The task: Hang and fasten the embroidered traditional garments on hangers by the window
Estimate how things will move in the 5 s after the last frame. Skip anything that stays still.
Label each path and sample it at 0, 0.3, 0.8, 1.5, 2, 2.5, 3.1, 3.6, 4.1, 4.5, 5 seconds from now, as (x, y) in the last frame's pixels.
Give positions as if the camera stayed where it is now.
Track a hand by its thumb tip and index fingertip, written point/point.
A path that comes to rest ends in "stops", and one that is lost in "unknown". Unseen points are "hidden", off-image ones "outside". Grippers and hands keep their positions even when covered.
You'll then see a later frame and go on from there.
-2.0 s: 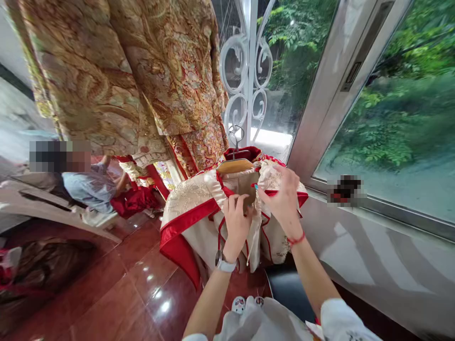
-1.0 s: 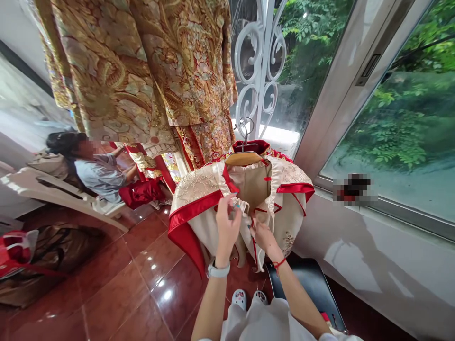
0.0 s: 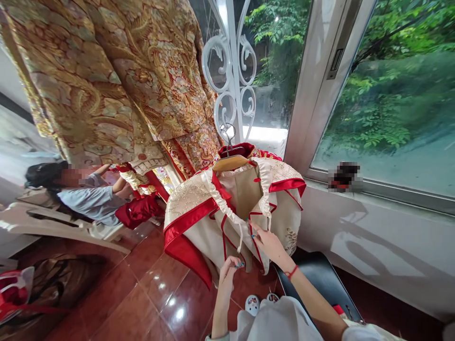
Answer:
cream drawstring skirt with red trim: (235, 216) (236, 219) (236, 219) (239, 220) (239, 220) (240, 218) (238, 221) stops
left hand: (238, 265)/(235, 269) (251, 264)/(250, 261) (262, 251)/(260, 255) (259, 251)/(254, 261) (245, 210)/(241, 218) (239, 221)/(235, 216) (256, 254)/(255, 246) (250, 317)/(261, 324) (219, 203)/(224, 200) (226, 202)/(234, 191) (172, 206)/(173, 206)
right hand: (256, 238)/(250, 226) (260, 235)/(259, 233) (266, 251)/(272, 250) (258, 259)/(257, 259) (252, 248)/(251, 248) (257, 250)/(256, 249) (243, 226)/(242, 235) (220, 190)/(222, 192) unknown

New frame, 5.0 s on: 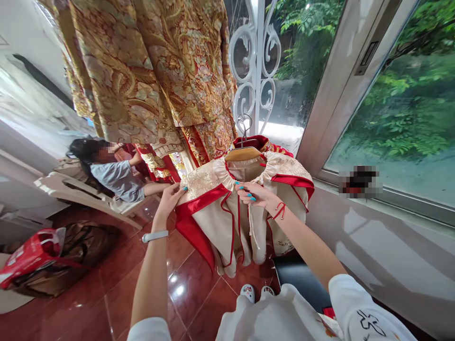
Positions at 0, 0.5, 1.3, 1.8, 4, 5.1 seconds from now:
right hand: (235, 186)/(240, 190) (237, 184)/(241, 190) (247, 216)/(248, 207) (257, 211)/(251, 214) (280, 177)/(285, 173) (271, 187)/(266, 187)

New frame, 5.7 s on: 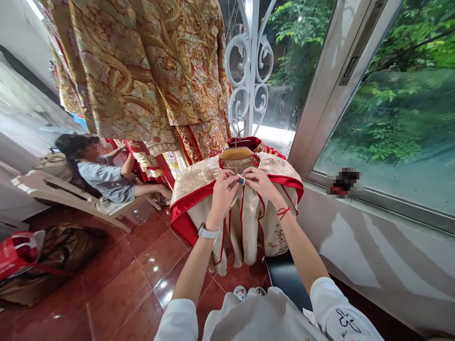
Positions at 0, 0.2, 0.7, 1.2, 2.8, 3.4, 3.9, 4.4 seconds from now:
cream drawstring skirt with red trim: (238, 210) (238, 207) (237, 203) (237, 198) (234, 196) (241, 190) stops
cream jacket with gold embroidery: hidden hidden hidden hidden (415, 303) (250, 240) (232, 245) (225, 231)
left hand: (239, 182)/(244, 177) (228, 180)/(232, 182) (225, 187)/(226, 189) (182, 181)/(175, 172) (234, 262)/(237, 256) (225, 209)/(224, 207) (236, 219)/(236, 222) unknown
right hand: (241, 180)/(237, 184) (256, 171)/(251, 176) (262, 173)/(265, 179) (286, 169)/(288, 158) (386, 298)/(391, 313) (270, 237)/(267, 231) (242, 245)/(241, 236) (260, 202)/(263, 196)

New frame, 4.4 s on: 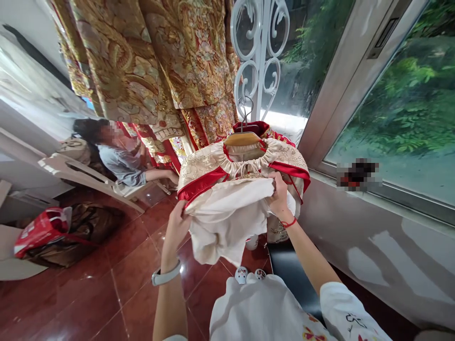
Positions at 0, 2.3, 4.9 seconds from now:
cream drawstring skirt with red trim: (245, 170) (245, 186) (265, 184)
cream jacket with gold embroidery: (227, 216) (199, 179) hidden
right hand: (264, 190)/(268, 184) (281, 163)/(276, 160) unknown

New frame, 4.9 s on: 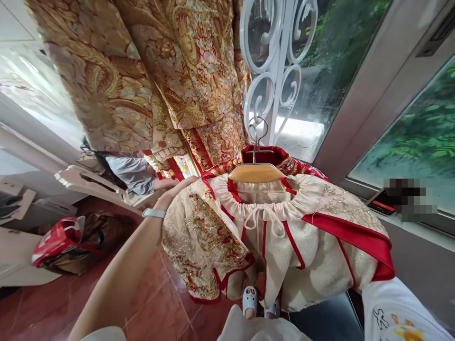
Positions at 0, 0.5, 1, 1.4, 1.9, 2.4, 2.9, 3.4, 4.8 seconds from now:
cream jacket with gold embroidery: hidden (211, 220) (218, 210) (218, 212) (223, 217) (222, 210) (224, 194) (225, 196) (239, 198)

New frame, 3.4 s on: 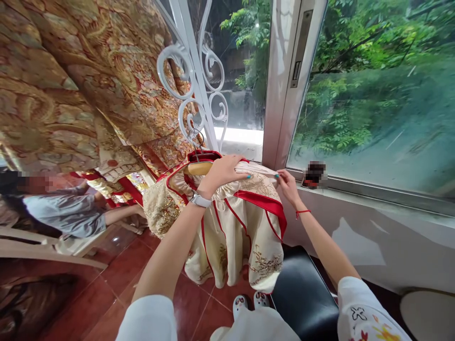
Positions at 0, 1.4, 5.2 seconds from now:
cream jacket with gold embroidery: (181, 197) (197, 198) (206, 201)
left hand: (248, 175)/(244, 163) (241, 165)/(246, 161) (251, 205)/(253, 200)
right hand: (275, 174)/(272, 175) (263, 223)/(261, 210) (250, 210)/(250, 211)

